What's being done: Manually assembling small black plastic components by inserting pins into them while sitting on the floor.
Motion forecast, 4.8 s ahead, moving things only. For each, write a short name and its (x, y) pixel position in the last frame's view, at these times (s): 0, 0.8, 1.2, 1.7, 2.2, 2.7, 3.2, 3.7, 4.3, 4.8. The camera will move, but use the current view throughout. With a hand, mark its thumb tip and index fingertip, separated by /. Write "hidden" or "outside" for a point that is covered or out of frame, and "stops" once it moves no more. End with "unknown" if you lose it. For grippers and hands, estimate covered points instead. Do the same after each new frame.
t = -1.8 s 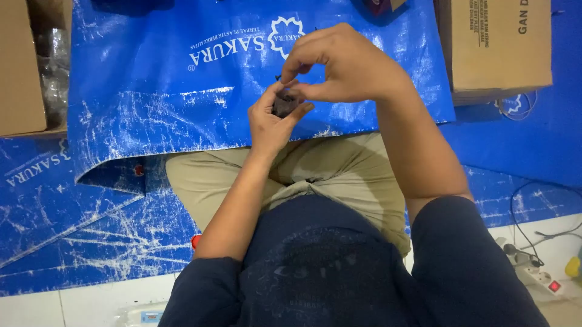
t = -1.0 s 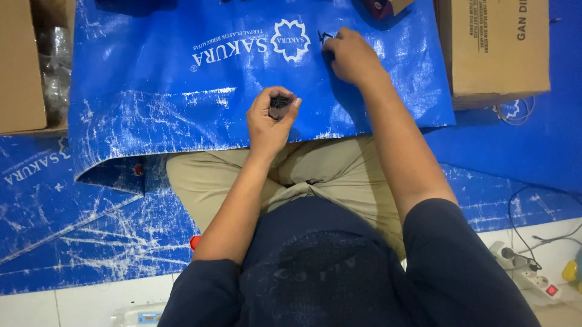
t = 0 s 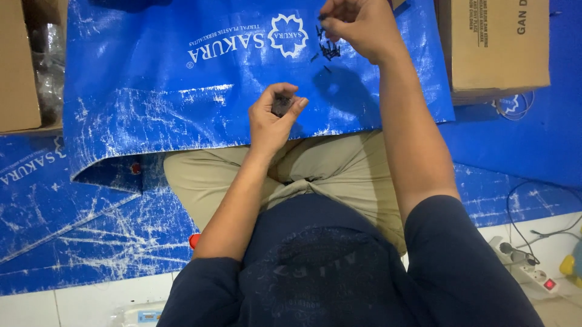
small clear plastic bag of black screws: (281, 106) (283, 106) (283, 105) (282, 97) (286, 88) (291, 87) (294, 91) (294, 93) (302, 91) (291, 93)
left hand: (305, 103)/(295, 90) (305, 104)/(294, 92) (305, 104)/(296, 89) (302, 102)/(288, 77) (294, 98)/(288, 83) (288, 97)/(293, 85) (291, 100)/(290, 91) (282, 99)/(285, 90) (288, 92)/(292, 86) (298, 95)/(293, 73)
right hand: (324, 26)/(325, 14) (291, 90)/(280, 74) (282, 90)/(276, 71) (300, 93)/(295, 87) (301, 107)/(289, 63) (297, 101)/(291, 75) (295, 104)/(293, 86) (299, 100)/(290, 87) (299, 102)/(297, 83) (284, 116)/(299, 80)

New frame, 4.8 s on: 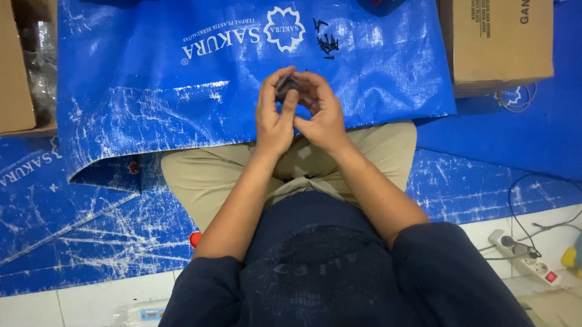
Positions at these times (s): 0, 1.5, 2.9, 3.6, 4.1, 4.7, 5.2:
small clear plastic bag of black screws: (288, 89) (263, 101) (274, 105) (275, 105) (279, 111) (276, 109) (281, 106)
bunch of small black screws: (327, 43) (327, 43) hidden hidden hidden hidden (311, 52)
left hand: (296, 92)/(291, 68) (280, 90)/(278, 83) (297, 102)/(288, 93) (297, 101)/(288, 90) (307, 108)/(296, 91) (307, 109)/(286, 82) (308, 106)/(295, 94)
right hand: (281, 112)/(296, 75) (305, 96)/(301, 92) (311, 49)/(321, 26) (334, 58)/(317, 45) (336, 49)/(326, 46) (339, 44)/(335, 38) (318, 63)/(321, 52)

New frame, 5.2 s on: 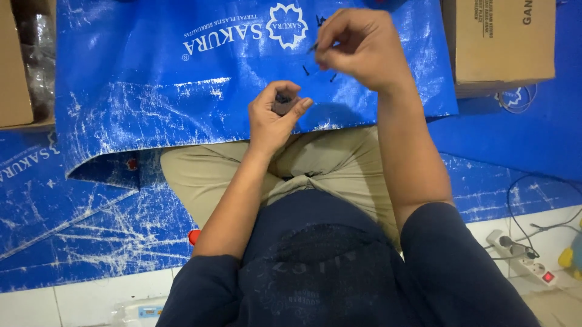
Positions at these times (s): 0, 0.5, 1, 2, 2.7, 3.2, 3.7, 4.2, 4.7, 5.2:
small clear plastic bag of black screws: (283, 103) (282, 102) (282, 89) (290, 93) (295, 90) (296, 90) (260, 97) (263, 99) (267, 105) (274, 106)
left hand: (311, 103)/(298, 91) (307, 102)/(295, 87) (297, 98)/(290, 76) (299, 105)/(281, 91) (288, 97)/(289, 90) (293, 97)/(289, 88) (279, 91)/(266, 78) (278, 90)/(274, 78) (289, 99)/(282, 91) (293, 100)/(289, 97)
right hand: (321, 59)/(325, 49) (288, 89)/(287, 72) (297, 83)/(295, 79) (288, 108)/(288, 82) (293, 109)/(297, 81) (294, 102)/(296, 76) (281, 124)/(283, 82) (306, 89)/(308, 66) (328, 94)/(330, 90) (337, 44)/(321, 17)

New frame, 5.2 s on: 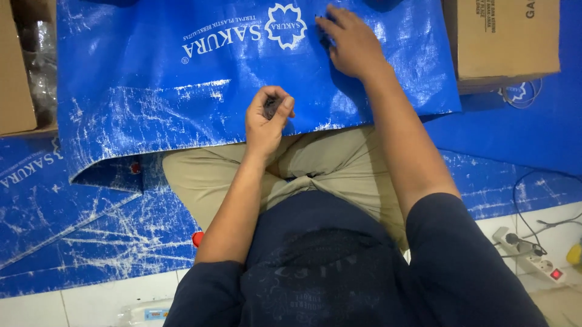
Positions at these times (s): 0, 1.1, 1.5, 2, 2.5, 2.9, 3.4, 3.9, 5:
small clear plastic bag of black screws: (271, 107) (281, 107) (278, 105) (274, 106) (293, 110) (304, 102) (324, 112) (330, 117) (322, 115)
left hand: (291, 101)/(286, 98) (302, 110)/(293, 95) (299, 106)/(290, 91) (294, 111)/(284, 83) (310, 123)/(301, 93) (317, 118)/(298, 88) (329, 129)/(321, 113) (335, 129)/(329, 114) (327, 125)/(325, 108)
right hand: (335, 43)/(318, 17) (308, 71)/(308, 56) (283, 87)/(280, 73) (285, 116)/(282, 109) (307, 107)/(306, 65) (309, 120)/(315, 89) (324, 129)/(334, 98) (331, 129)/(339, 104) (319, 133)/(327, 104)

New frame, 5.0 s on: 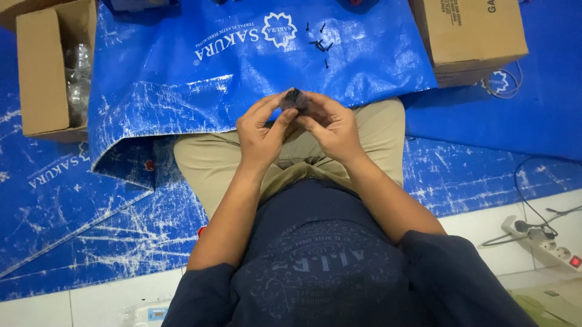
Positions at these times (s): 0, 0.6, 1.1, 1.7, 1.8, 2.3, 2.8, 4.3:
small clear plastic bag of black screws: (295, 102) (299, 100) (294, 106) (300, 121) (294, 123) (286, 118) (277, 129) (279, 118)
left hand: (296, 108)/(294, 92) (299, 111)/(296, 94) (304, 116)/(300, 92) (302, 124)/(311, 104) (311, 133)/(312, 107) (304, 121)/(302, 104) (302, 124)/(307, 112) (291, 118)/(286, 101)
right hand: (296, 121)/(300, 94) (301, 116)/(306, 93) (300, 121)/(308, 93) (300, 134)/(319, 93) (299, 136)/(316, 89) (299, 134)/(317, 84) (295, 144)/(303, 94) (314, 73)/(314, 78)

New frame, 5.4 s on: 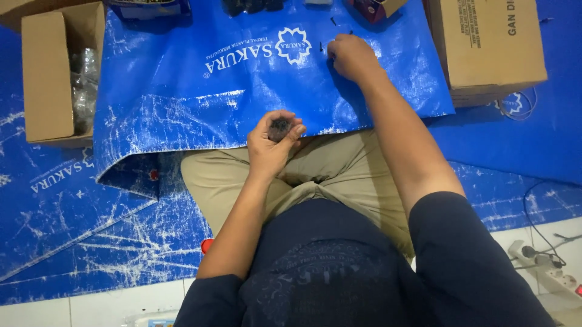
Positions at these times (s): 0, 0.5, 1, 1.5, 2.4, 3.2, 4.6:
small clear plastic bag of black screws: (279, 129) (283, 125) (286, 123) (288, 128) (289, 119) (284, 121) (296, 106)
left hand: (301, 129)/(291, 117) (307, 128)/(296, 112) (309, 125)/(298, 110) (306, 123)/(301, 117) (310, 122)/(302, 105) (309, 122)/(295, 105) (298, 116)/(290, 100)
right hand: (340, 58)/(333, 57) (346, 20)/(353, 11) (293, 97)/(295, 87) (336, 59)/(338, 54) (337, 71)/(330, 55) (343, 62)/(339, 53) (302, 133)/(302, 100)

